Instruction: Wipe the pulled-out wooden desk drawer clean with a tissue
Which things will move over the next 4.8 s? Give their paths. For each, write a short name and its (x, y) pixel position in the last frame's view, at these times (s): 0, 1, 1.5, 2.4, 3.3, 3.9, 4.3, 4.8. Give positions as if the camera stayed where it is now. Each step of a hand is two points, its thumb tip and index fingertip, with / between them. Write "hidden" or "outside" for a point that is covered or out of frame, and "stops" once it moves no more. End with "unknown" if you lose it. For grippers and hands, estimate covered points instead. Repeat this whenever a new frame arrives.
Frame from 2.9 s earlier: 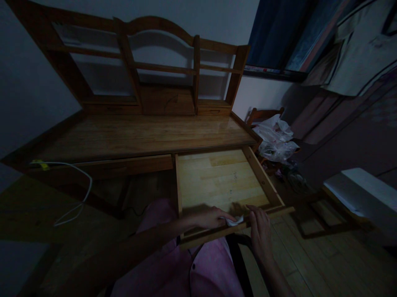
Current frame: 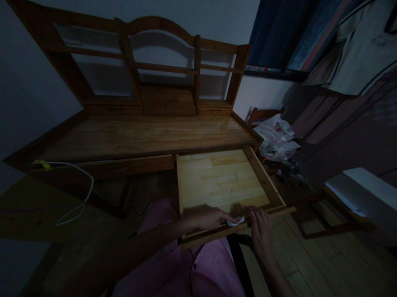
white tissue: (235, 222) (235, 222) (235, 222) (220, 226) (197, 232) (188, 236) (187, 236) (187, 232)
left hand: (224, 225)/(239, 223) (225, 224)/(239, 224) (224, 224)/(240, 223) (208, 225)/(223, 234) (190, 226)/(197, 241) (187, 232)/(186, 241) (188, 230)/(187, 240) (187, 230)/(183, 237)

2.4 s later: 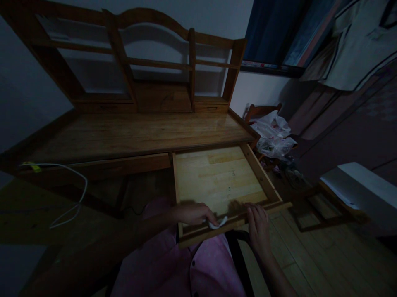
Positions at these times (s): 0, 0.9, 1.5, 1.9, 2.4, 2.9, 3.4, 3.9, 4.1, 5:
white tissue: (218, 224) (195, 230) (186, 235) (185, 235) (184, 230) (178, 202) (177, 190) (177, 188) (176, 179) (177, 178)
left hand: (206, 222)/(220, 231) (187, 225)/(195, 239) (184, 230)/(183, 239) (186, 228)/(184, 238) (185, 228)/(181, 236) (176, 197)/(176, 203) (176, 186)/(182, 187) (180, 184)/(184, 184) (179, 174)/(184, 174) (180, 173)/(184, 173)

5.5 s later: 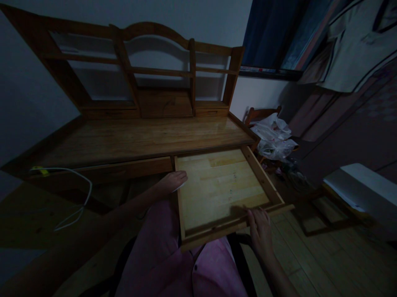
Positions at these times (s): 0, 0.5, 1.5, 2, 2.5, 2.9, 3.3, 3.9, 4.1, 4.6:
white tissue: (180, 186) hidden hidden hidden hidden (191, 171) (182, 174) stops
left hand: (182, 181)/(186, 181) (182, 182)/(187, 181) (185, 189)/(187, 189) (186, 194)/(189, 193) (192, 225)/(193, 225) (182, 171)/(189, 169) (177, 179)/(183, 180) unknown

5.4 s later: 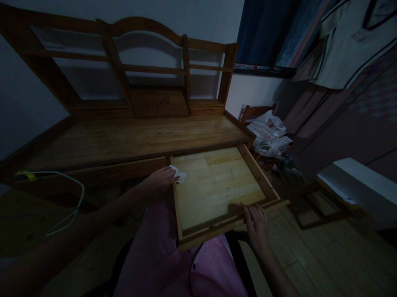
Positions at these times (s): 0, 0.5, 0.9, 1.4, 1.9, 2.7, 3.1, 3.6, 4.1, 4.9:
white tissue: (178, 174) (175, 175) (175, 176) (172, 172) (170, 175) (172, 182) (172, 183) (173, 183) (177, 187) (177, 190)
left hand: (173, 182)/(180, 178) (175, 185)/(181, 183) (175, 189)/(182, 188) (183, 186)/(182, 184) (182, 186)/(180, 189) (184, 194)/(185, 195) (184, 196)/(187, 195) (182, 201)/(187, 191) (170, 194)/(180, 189) (175, 201)/(181, 198)

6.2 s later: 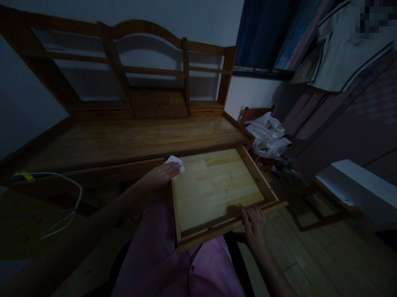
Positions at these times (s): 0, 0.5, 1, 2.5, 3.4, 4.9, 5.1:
white tissue: (176, 164) (173, 175) (175, 182) (176, 175) (174, 169) hidden (188, 229)
left hand: (171, 174)/(180, 171) (177, 189)/(178, 193) (172, 181)/(177, 179) (168, 178)/(175, 173) (171, 173)/(177, 170) unknown

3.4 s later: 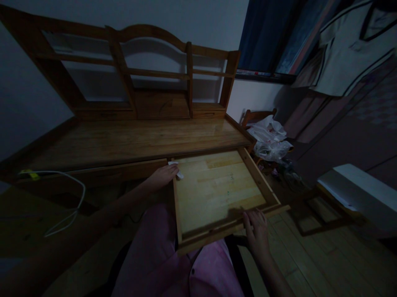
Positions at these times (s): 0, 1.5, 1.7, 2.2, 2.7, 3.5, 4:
white tissue: (176, 170) hidden (189, 231) (180, 180) (179, 197) (182, 190) (181, 206)

